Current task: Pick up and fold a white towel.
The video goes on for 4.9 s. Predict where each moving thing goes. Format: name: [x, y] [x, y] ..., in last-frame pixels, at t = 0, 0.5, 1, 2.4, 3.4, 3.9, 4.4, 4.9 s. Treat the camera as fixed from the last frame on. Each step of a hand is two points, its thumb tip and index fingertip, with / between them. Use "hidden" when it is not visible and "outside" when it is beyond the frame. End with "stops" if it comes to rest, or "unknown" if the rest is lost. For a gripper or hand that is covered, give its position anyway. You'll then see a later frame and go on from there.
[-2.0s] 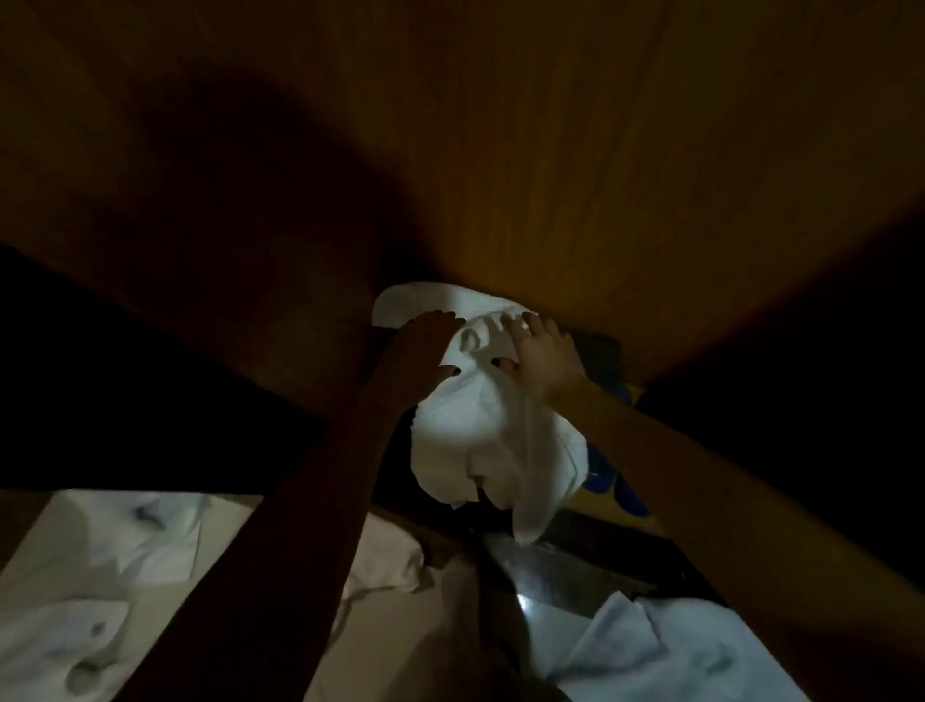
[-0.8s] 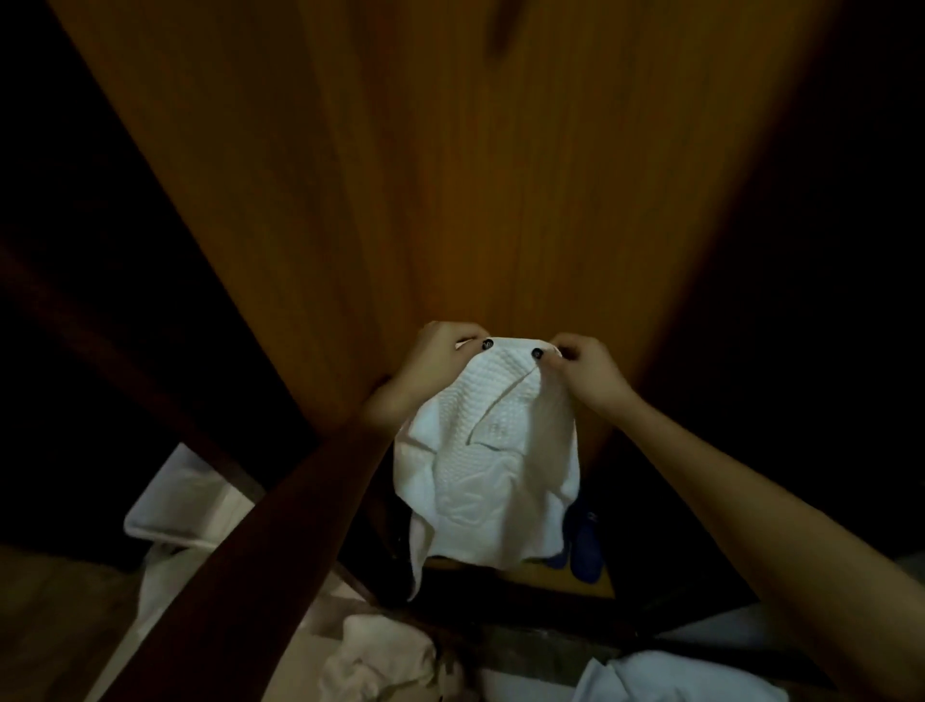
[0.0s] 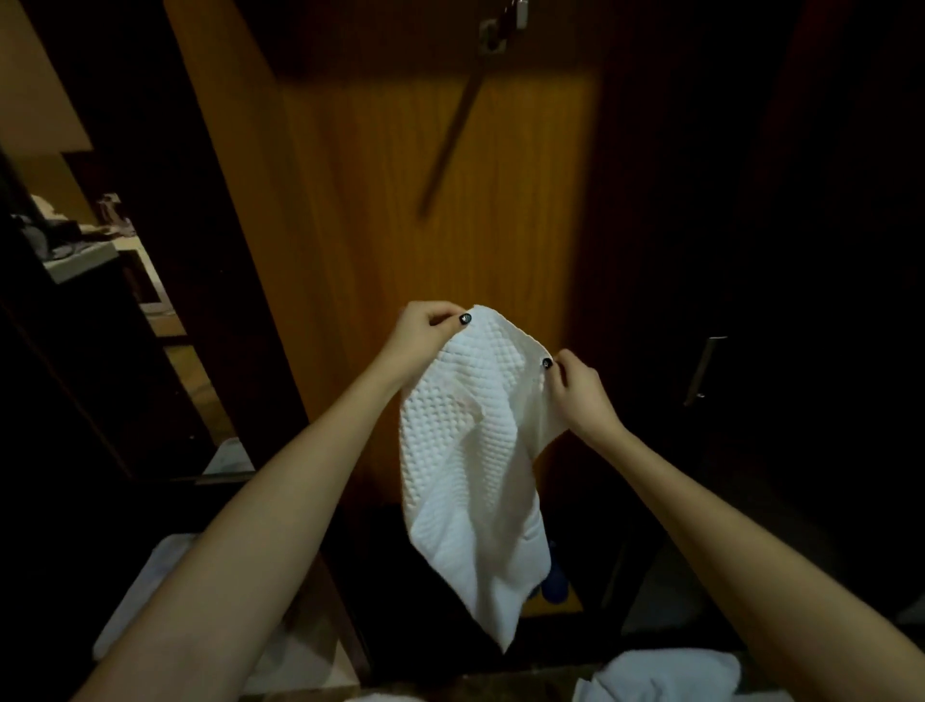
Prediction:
white waffle-textured towel: [477, 456] [559, 543] [584, 539] [612, 525] [633, 578] [634, 588] [618, 590] [621, 582]
left hand: [466, 316]/[473, 321] [551, 351]/[562, 353] [571, 353]/[563, 352] [619, 470]/[589, 422] [576, 377]/[581, 378] [614, 382]/[622, 387] [583, 392]/[593, 391] [605, 389]/[605, 391]
right hand: [546, 361]/[546, 380] [561, 351]/[546, 342] [583, 356]/[589, 365] [650, 308]/[667, 331] [676, 382]/[679, 395] [645, 376]/[652, 396] [623, 381]/[634, 398] [636, 372]/[650, 391]

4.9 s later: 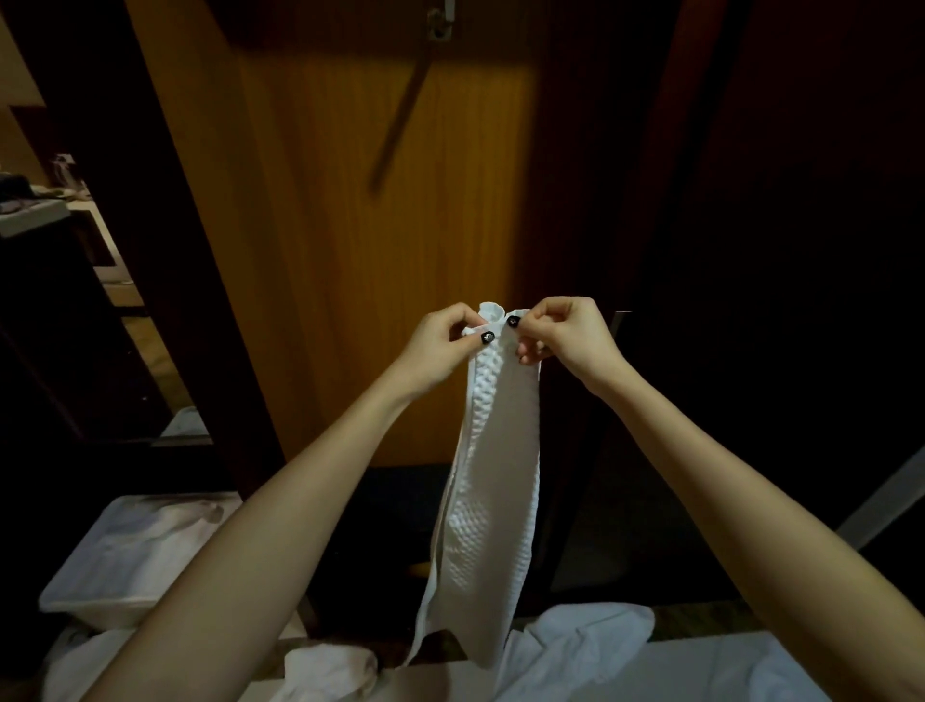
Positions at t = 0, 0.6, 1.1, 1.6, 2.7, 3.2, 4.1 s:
white waffle-textured towel: [488, 485] [459, 438] [453, 416] [488, 446] [468, 451] [468, 457] [468, 367]
left hand: [490, 334]/[486, 333] [432, 275]/[429, 274] [376, 252]/[369, 256] [398, 259]/[397, 256] [456, 273]/[460, 261] [461, 283]/[460, 245] [401, 133]/[403, 109]
right hand: [514, 320]/[522, 334] [557, 351]/[564, 351] [549, 290]/[574, 311] [572, 263]/[580, 270] [459, 276]/[466, 268] [453, 260]/[473, 264] [470, 193]/[539, 74]

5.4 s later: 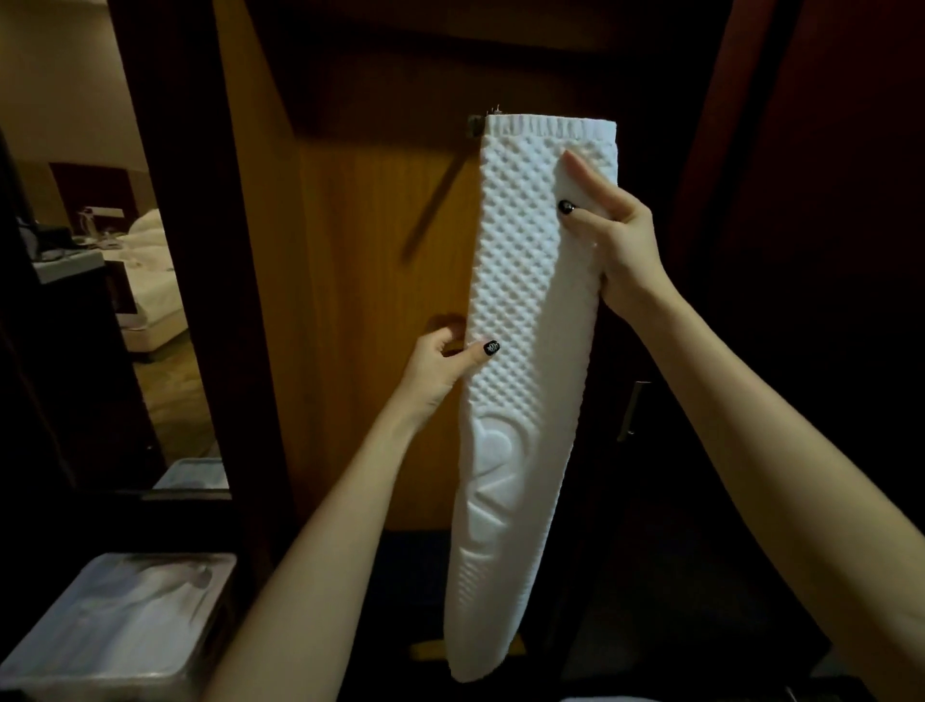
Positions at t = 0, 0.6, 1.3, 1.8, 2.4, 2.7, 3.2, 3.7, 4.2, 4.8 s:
white waffle-textured towel: [523, 391] [543, 391] [557, 403] [540, 404] [537, 397] [541, 402] [541, 385] [545, 417] [541, 452] [547, 459]
left hand: [491, 344]/[489, 341] [497, 307]/[507, 332] [522, 329]/[519, 319] [502, 337]/[503, 349] [519, 389]/[493, 375] [519, 427]/[486, 402] [509, 428]/[476, 452] [518, 453]/[516, 446] [524, 453]/[543, 354] [554, 392]/[570, 312]
right hand: [558, 217]/[563, 160] [609, 192]/[611, 140] [622, 194]/[623, 146] [598, 206]/[603, 154] [599, 207]/[607, 159] [593, 206]/[601, 157] [607, 204]/[620, 159] [601, 222]/[612, 178] [644, 279]/[656, 249] [631, 326]/[611, 310]

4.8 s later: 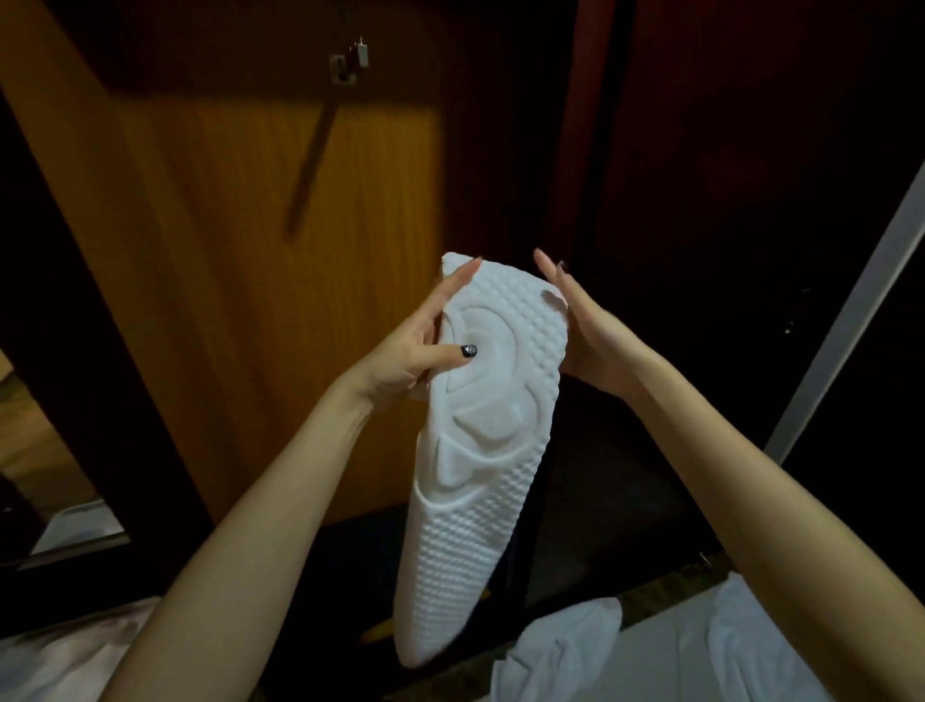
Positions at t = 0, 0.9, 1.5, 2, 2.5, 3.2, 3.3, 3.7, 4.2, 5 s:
white waffle-textured towel: [484, 420] [489, 363] [485, 390] [486, 390] [469, 377] [450, 365] [448, 362] [379, 270] [318, 122] [323, 42]
left hand: [479, 351]/[482, 263] [442, 385]/[444, 369] [450, 423]/[452, 440] [432, 455]/[429, 465] [406, 446]/[412, 416] [422, 455]/[412, 461] [404, 437]/[391, 446] [319, 295]/[315, 234] [241, 127]/[253, 104] unknown
right hand: [544, 268]/[521, 255] [519, 186]/[518, 150] [541, 207]/[536, 176] [546, 214]/[543, 188] [552, 215]/[556, 193] [523, 214]/[525, 189] [534, 208]/[536, 182] [539, 135]/[566, 89] [478, 58]/[506, 19] [425, 31]/[436, 25]

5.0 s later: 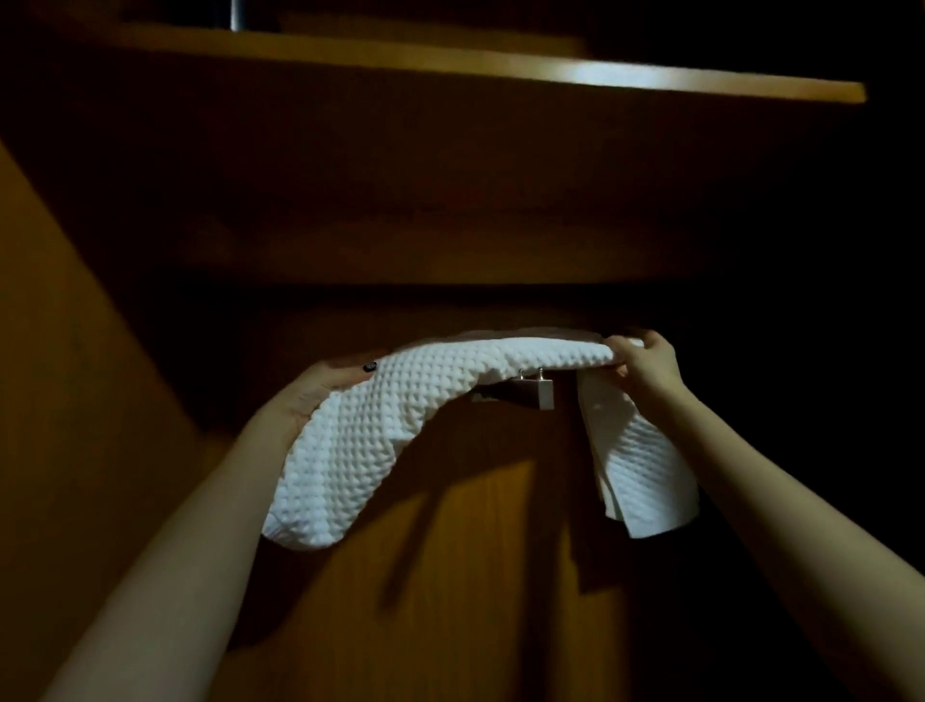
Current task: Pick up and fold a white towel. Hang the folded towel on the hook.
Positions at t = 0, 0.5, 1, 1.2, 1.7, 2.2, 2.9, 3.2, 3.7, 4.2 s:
white waffle-textured towel: [470, 365] [461, 439] [517, 516] [514, 521] [508, 366] [514, 506] [510, 492] [523, 528] outside outside
right hand: [607, 342]/[616, 333] [598, 441]/[588, 445] [577, 523]/[582, 476] [553, 503]/[546, 450] [570, 419]/[543, 377] [535, 549]/[585, 480] [572, 693]/[563, 675] outside/[595, 699] outside unknown

